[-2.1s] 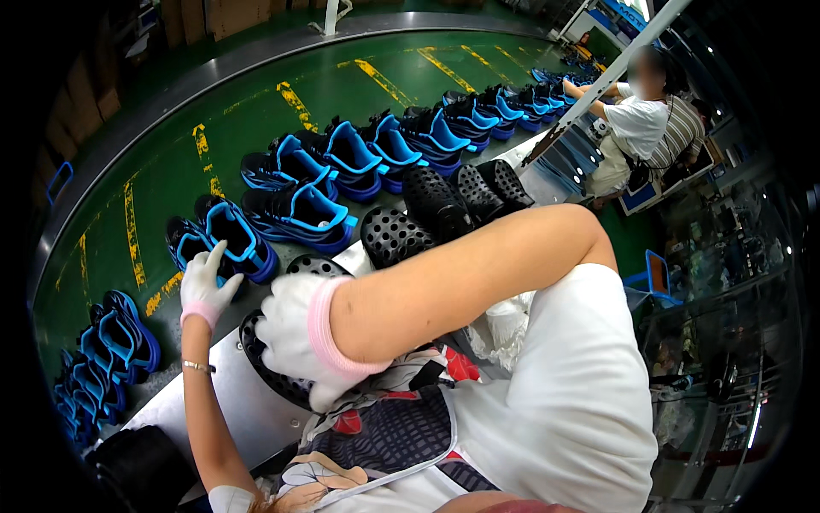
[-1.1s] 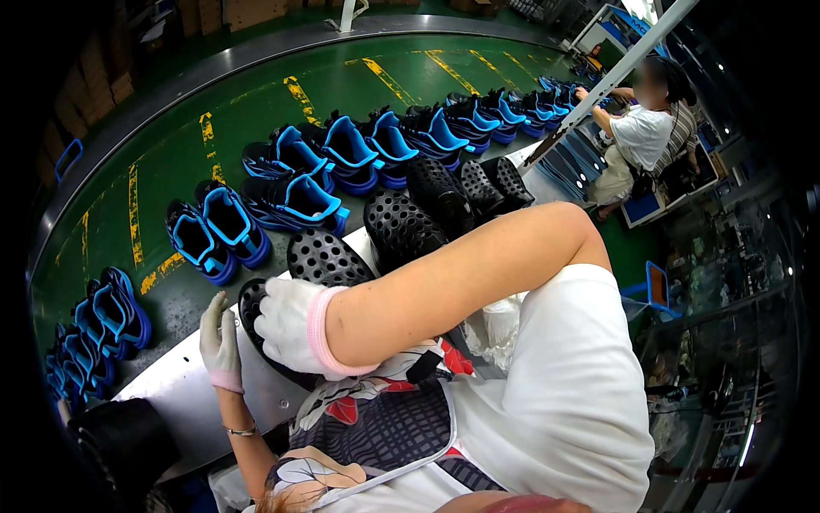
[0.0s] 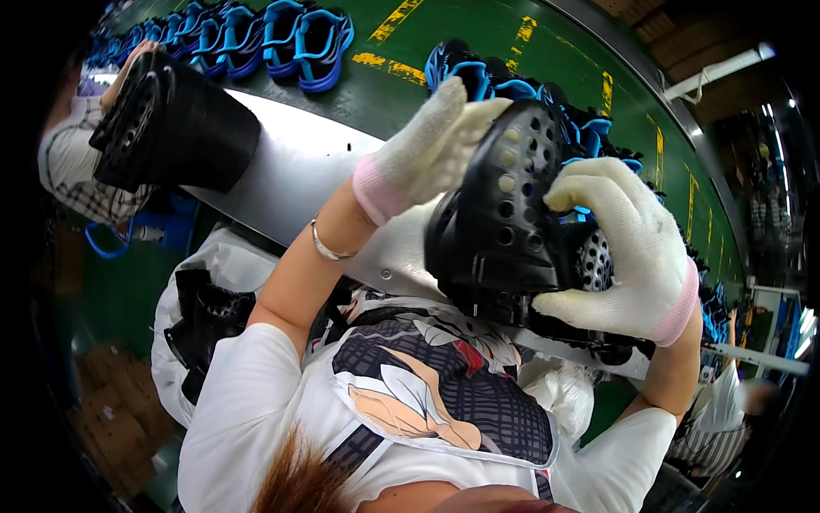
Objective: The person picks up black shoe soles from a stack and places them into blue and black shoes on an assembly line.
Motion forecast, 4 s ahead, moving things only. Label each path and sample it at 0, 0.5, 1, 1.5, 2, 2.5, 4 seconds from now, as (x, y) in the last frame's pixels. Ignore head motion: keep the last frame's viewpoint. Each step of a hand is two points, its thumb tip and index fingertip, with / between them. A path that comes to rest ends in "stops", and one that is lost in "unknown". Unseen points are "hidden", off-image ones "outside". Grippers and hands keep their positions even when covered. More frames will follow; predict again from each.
black perforated shoe insert: (510, 199) (435, 141) (454, 89) hidden hidden hidden hidden
black perforated shoe insert: (593, 263) (593, 263) (593, 263) hidden hidden hidden (571, 275)
blue and black sneaker: (457, 71) (457, 71) (432, 81) (422, 92) (423, 78) (415, 75) (381, 77)
left hand: (454, 83)/(508, 112) (391, 84)/(403, 78) (423, 111)/(425, 93) (436, 118)/(433, 109) (448, 126)/(438, 118) (434, 117)/(413, 127) (383, 56)/(362, 29)
right hand: (549, 291)/(560, 200) (439, 169)/(470, 161) (466, 109)/(485, 107) (436, 92)/(437, 83) (431, 93)/(427, 79) (439, 72)/(437, 69) (568, 344)/(596, 296)

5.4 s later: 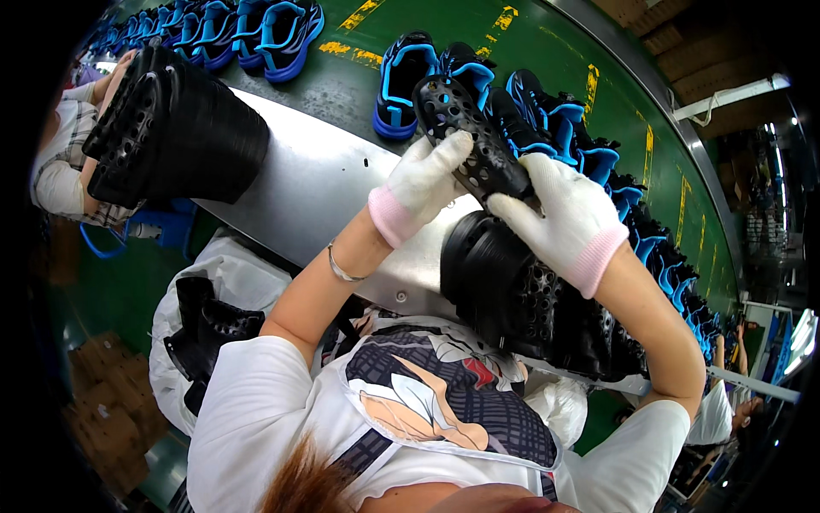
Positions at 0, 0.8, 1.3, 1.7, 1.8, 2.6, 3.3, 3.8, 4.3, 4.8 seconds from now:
black perforated shoe insert: (470, 139) (485, 105) hidden hidden hidden hidden hidden hidden hidden hidden
black perforated shoe insert: (532, 305) (532, 305) (532, 305) (532, 305) (532, 305) (532, 305) (532, 305) (532, 305) (547, 292) (555, 309)
blue and black sneaker: (468, 74) (467, 85) (462, 76) (451, 75) (448, 76) (408, 73) stops
blue and black sneaker: (512, 122) (512, 122) (512, 122) (512, 122) (512, 122) (512, 122) (511, 114) (485, 115) (467, 104) (467, 104)
blue and black sneaker: (545, 109) hidden hidden hidden hidden (530, 103) (552, 161) (540, 148) stops
left hand: (462, 131)/(493, 134) (470, 136)/(467, 123) (462, 144)/(455, 140) (459, 144)/(443, 141) (457, 142)/(442, 140) (491, 172)/(484, 132) (509, 136)/(475, 127) (476, 160)/(478, 117) (471, 167)/(468, 126) (476, 167)/(468, 134)
right hand: (497, 206)/(530, 180) (493, 97)/(527, 118) (455, 99)/(470, 102) (452, 89)/(462, 88) (454, 94)/(459, 89) (543, 144)/(542, 139) (560, 206)/(573, 203) (612, 307)/(617, 285) (537, 346)/(559, 314) (553, 363)/(580, 322)

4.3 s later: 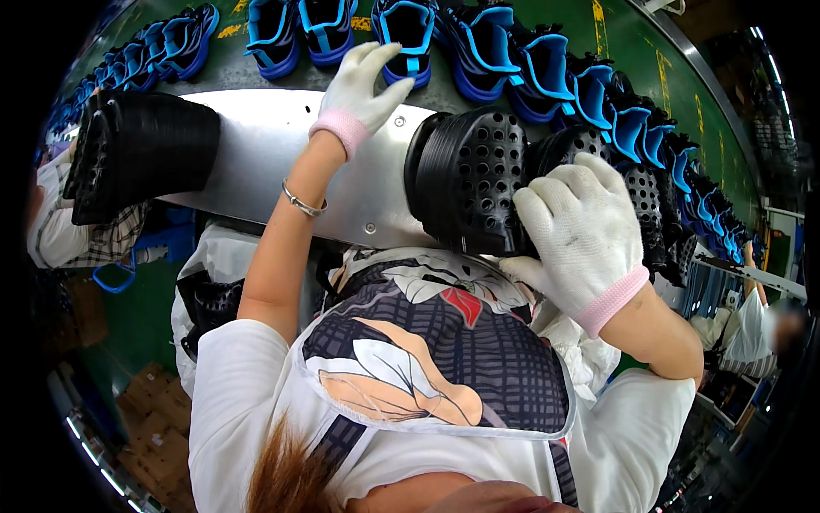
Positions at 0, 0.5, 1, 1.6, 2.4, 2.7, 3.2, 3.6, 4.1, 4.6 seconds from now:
black perforated shoe insert: (493, 180) (497, 191) (412, 115) (412, 57) hidden hidden hidden hidden hidden hidden
black perforated shoe insert: (579, 151) (579, 151) (579, 151) (579, 151) (579, 151) (579, 151) (579, 151) (579, 151) (579, 151) (591, 207)
blue and black sneaker: (404, 36) (404, 36) (404, 36) (391, 24) (394, 32) (385, 31) (369, 23) (332, 20) (301, 31) (301, 31)
blue and black sneaker: (479, 49) (479, 49) (479, 49) (479, 49) (479, 49) (479, 49) (479, 49) (479, 49) (405, 36) (393, 31)
left hand: (407, 84)/(395, 47) (401, 79)/(389, 52) (361, 35)/(428, 33) (372, 45)/(378, 54) (418, 78)/(406, 78) (413, 73)/(405, 78) (396, 63)/(380, 74) (395, 51)/(390, 23) (413, 66)/(400, 50) (409, 69)/(395, 35)
right hand: (515, 255)/(529, 210) (533, 271)/(548, 211) (477, 171)/(468, 84) (421, 64)/(466, 61) (400, 24)/(412, 26) (396, 35)/(403, 29) (383, 35)/(393, 30) (582, 184)/(588, 171) (585, 286)/(612, 227) (601, 293)/(628, 232)

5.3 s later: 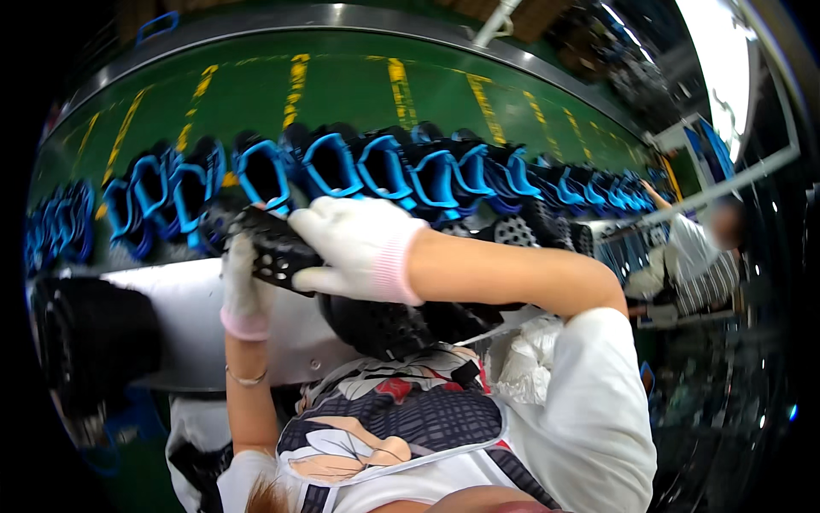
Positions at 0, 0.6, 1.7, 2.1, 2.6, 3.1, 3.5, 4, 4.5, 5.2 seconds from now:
black perforated shoe insert: (266, 246) (273, 228) hidden hidden hidden hidden hidden hidden hidden hidden
black perforated shoe insert: (400, 331) (400, 331) (400, 331) (400, 331) (400, 331) (400, 331) (392, 293) (394, 289) (391, 304) (266, 227)
blue and black sneaker: (261, 173) (261, 173) (251, 167) (253, 169) (243, 177) (237, 195) (227, 191) (218, 191) stops
left hand: (237, 242)/(258, 210) (246, 214)/(263, 206) (303, 205)/(286, 193) (299, 208)/(283, 195) (260, 212)/(245, 199) (244, 217)/(232, 213) (242, 213)/(228, 188) (280, 242)/(261, 209) (303, 257)/(308, 224) (262, 206)/(271, 190)
right hand: (305, 282)/(311, 237) (291, 240)/(321, 220) (252, 173)/(265, 163) (259, 172)/(268, 167) (297, 179)/(299, 162) (435, 317)/(427, 294) (437, 338)/(425, 314) (438, 329)/(423, 298) (461, 350)/(434, 301) (305, 262)/(327, 219)

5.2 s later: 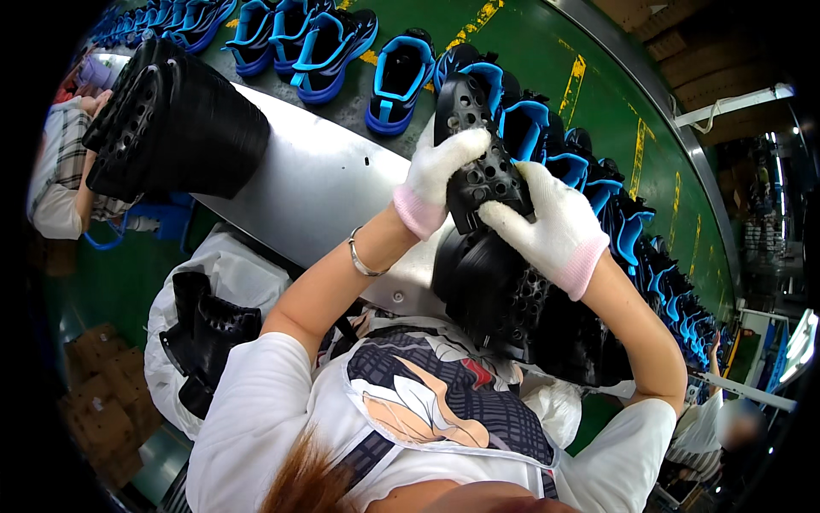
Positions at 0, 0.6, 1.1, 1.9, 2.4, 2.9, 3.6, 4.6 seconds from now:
black perforated shoe insert: (474, 156) (481, 105) hidden hidden hidden hidden hidden hidden
black perforated shoe insert: (600, 287) (600, 287) (600, 287) (600, 287) (600, 287) (593, 314) (483, 196) (489, 122)
blue and black sneaker: (471, 74) (463, 85) (461, 83) (445, 76) (422, 83) (414, 85) stops
left hand: (476, 134)/(488, 126) (480, 151)/(473, 128) (469, 151)/(465, 144) (463, 110)/(436, 107) (427, 116)/(429, 81) (464, 179)/(466, 152) (478, 183)/(521, 174) (482, 106)/(493, 115)
right hand: (484, 212)/(518, 188) (498, 113)/(529, 128) (466, 103)/(470, 102) (577, 233)/(577, 207) (606, 363)/(618, 337) (574, 371)/(602, 330) (518, 281)/(532, 205) (500, 150)/(525, 151)

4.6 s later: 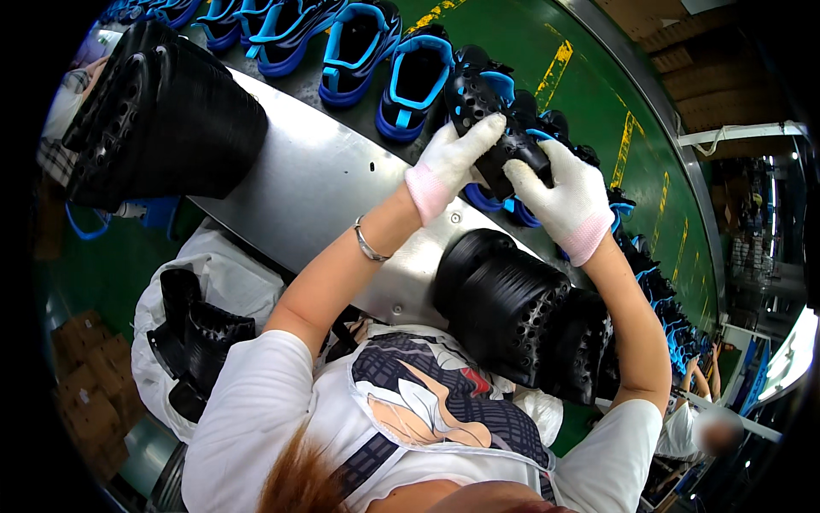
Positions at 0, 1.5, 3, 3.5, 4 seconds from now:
black perforated shoe insert: (538, 327) hidden (513, 297) (514, 282) (473, 195)
blue and black sneaker: (484, 83) (449, 79) (408, 84) stops
left hand: (492, 117)/(501, 125) (441, 146)/(426, 143) (465, 172)/(458, 129) (518, 186)/(540, 214) (448, 115)/(467, 126)
right hand: (507, 165)/(530, 165) (427, 83)/(440, 85) (514, 351)/(522, 325) (540, 350)/(558, 304) (482, 237)/(504, 207)

